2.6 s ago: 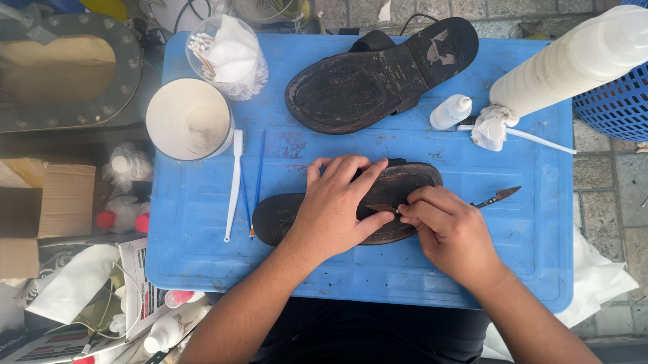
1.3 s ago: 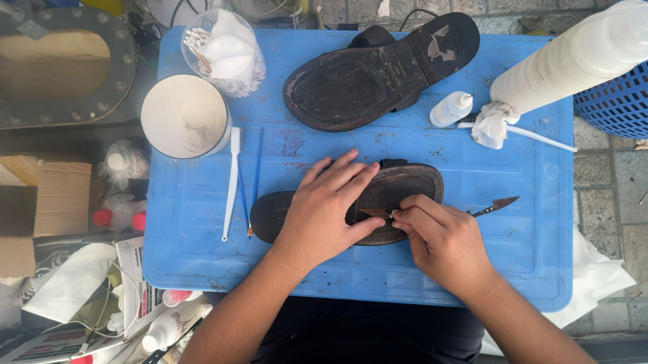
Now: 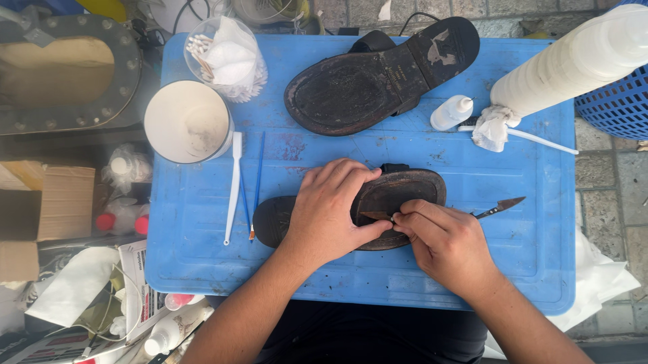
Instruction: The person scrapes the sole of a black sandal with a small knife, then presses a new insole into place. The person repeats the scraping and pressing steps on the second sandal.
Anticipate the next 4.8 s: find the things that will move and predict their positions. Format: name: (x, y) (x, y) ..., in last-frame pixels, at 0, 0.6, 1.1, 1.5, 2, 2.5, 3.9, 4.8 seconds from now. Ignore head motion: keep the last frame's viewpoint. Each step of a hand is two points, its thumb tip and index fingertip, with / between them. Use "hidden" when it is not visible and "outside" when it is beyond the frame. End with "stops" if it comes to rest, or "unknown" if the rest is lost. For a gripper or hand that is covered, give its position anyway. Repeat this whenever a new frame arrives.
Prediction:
small knife with black handle: (478, 215) (482, 219) (493, 199) (489, 206) (487, 199) (491, 197) (491, 201) (487, 218)
left hand: (387, 226)/(375, 177) (396, 214)/(375, 175) (407, 232)/(390, 166) (407, 226)/(387, 167) (405, 224)/(387, 168) (405, 221)/(388, 169) (408, 205)/(386, 169) (403, 236)/(390, 169)
right hand: (403, 225)/(401, 222) (408, 214)/(406, 210) (422, 226)/(426, 225) (424, 217)/(420, 216) (423, 218)/(422, 216) (421, 216)/(418, 213) (415, 203)/(418, 201) (408, 227)/(411, 223)

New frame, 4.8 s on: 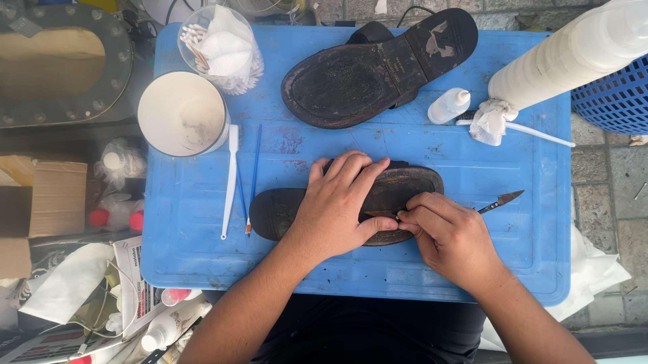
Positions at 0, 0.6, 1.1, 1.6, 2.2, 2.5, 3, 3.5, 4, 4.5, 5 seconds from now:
black sandal: (349, 205) (347, 207) (346, 207) (346, 210) (345, 209) (345, 208) (345, 210) (343, 206) (360, 225) (357, 165) (356, 149)
small knife with black handle: (480, 210) (477, 205) (476, 204) (474, 205) (478, 207) (482, 205) (488, 201) (469, 200) (497, 203) (495, 202) (471, 190)
left hand: (397, 230)/(384, 163) (400, 222)/(381, 165) (400, 219)/(381, 166) (400, 225)/(380, 171) (403, 206)/(376, 168) (405, 202)/(377, 170) (393, 196)/(380, 168) (385, 268)/(342, 167) (339, 284)/(377, 197) (313, 142)/(361, 114) (310, 176)/(291, 120)
right hand: (402, 221)/(405, 217) (402, 214)/(409, 214) (402, 212)/(410, 214) (401, 218)/(406, 217) (400, 204)/(407, 204) (404, 200)/(413, 200) (410, 203)/(420, 199) (405, 235)/(405, 223) (423, 244)/(430, 226) (420, 224)/(428, 217) (392, 209)/(394, 199)

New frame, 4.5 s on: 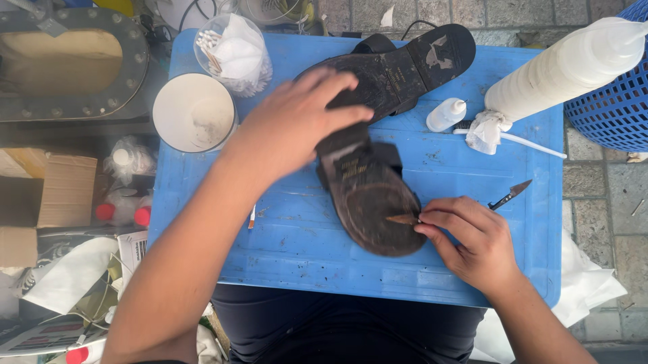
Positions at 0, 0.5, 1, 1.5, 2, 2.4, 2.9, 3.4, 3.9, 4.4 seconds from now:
black sandal: (358, 167) (358, 151) (356, 151) (357, 147) (357, 148) (353, 149) (354, 149) (356, 147) stops
small knife with black handle: (492, 207) (469, 194) (454, 192) (453, 191) (453, 187) (450, 191) (448, 191) (454, 189) (458, 187) (450, 187)
left hand: (317, 142)/(365, 117) (312, 175)/(297, 121) (368, 208)/(319, 153) (369, 205)/(323, 149) (370, 208)/(321, 151) (367, 198)/(325, 158) (368, 199)/(327, 158) (371, 218)/(325, 156) stops
right hand: (418, 227)/(426, 219) (391, 210)/(393, 201) (381, 207)/(385, 202) (380, 201)/(389, 199) (380, 205)/(386, 201) (378, 198)/(386, 196) (377, 202)/(384, 200) (379, 198)/(375, 188) (378, 180)/(370, 170) (377, 190)/(368, 185)

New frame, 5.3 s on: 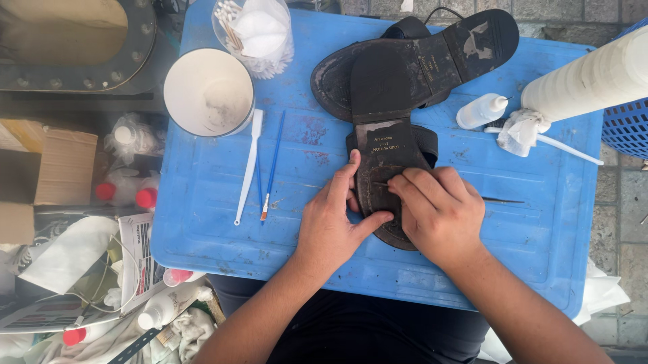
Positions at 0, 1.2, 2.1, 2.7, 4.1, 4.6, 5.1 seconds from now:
small knife with black handle: (483, 198) (486, 192) (474, 190) (476, 195) (488, 204) (497, 216) (500, 198)
left hand: (393, 219)/(354, 149) (391, 221)/(353, 148) (391, 234)/(350, 147) (394, 235)/(350, 148) (393, 233)/(351, 147) (392, 223)/(349, 149) (399, 219)/(350, 150)
right hand: (402, 190)/(395, 181) (412, 195)/(397, 182) (405, 202)/(390, 188) (412, 214)/(393, 198) (418, 214)/(402, 197) (441, 238)/(405, 211) (436, 220)/(449, 216)

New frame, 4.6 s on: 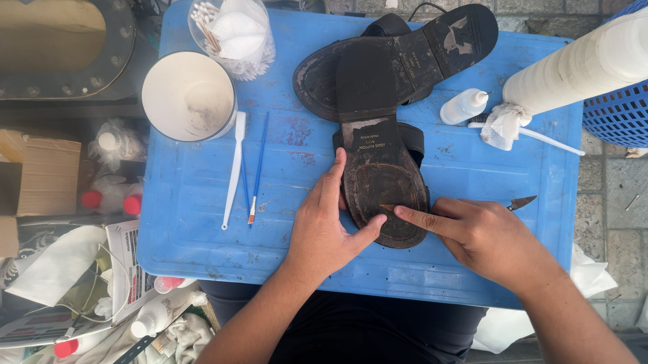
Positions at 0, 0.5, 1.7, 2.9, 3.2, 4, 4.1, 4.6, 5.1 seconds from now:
small knife with black handle: (486, 210) (489, 192) (480, 184) (484, 184) (479, 178) (479, 188) (479, 187) (494, 188) (496, 198)
left hand: (383, 222)/(337, 149) (390, 217)/(338, 150) (397, 213)/(340, 151) (383, 209)/(341, 154) (399, 220)/(339, 152) (401, 217)/(339, 151) (401, 218)/(341, 152) (364, 200)/(340, 149) (358, 192)/(342, 153)
right hand: (433, 234)/(395, 209) (427, 216)/(440, 212) (430, 208)/(434, 210) (434, 212)/(433, 210) (427, 212)/(433, 210) (430, 209)/(427, 208) (429, 208)/(427, 207) (420, 214)/(425, 202) (401, 204)/(401, 193)

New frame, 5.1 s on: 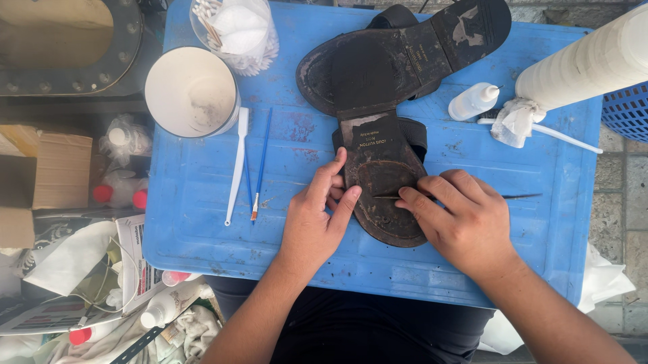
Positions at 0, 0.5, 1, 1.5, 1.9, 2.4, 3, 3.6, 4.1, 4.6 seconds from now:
small knife with black handle: (502, 197) (482, 201) (475, 195) (474, 194) (472, 198) (471, 197) (469, 186) (475, 182) (492, 185) (477, 202)
left hand: (359, 190)/(343, 150) (363, 187)/(344, 157) (363, 185)/(344, 159) (364, 185)/(345, 160) (363, 185)/(345, 160) (364, 186)/(345, 163) (362, 185)/(345, 160) (353, 182)/(346, 159) (357, 177)/(343, 158) (341, 186)/(345, 158)
right hand: (403, 203)/(403, 191) (411, 206)/(397, 197) (413, 213)/(392, 201) (415, 214)/(391, 203) (413, 218)/(389, 205) (406, 213)/(388, 202) (410, 207)/(388, 193) (418, 220)/(398, 208) (423, 199)/(420, 189) (437, 202)/(436, 176)

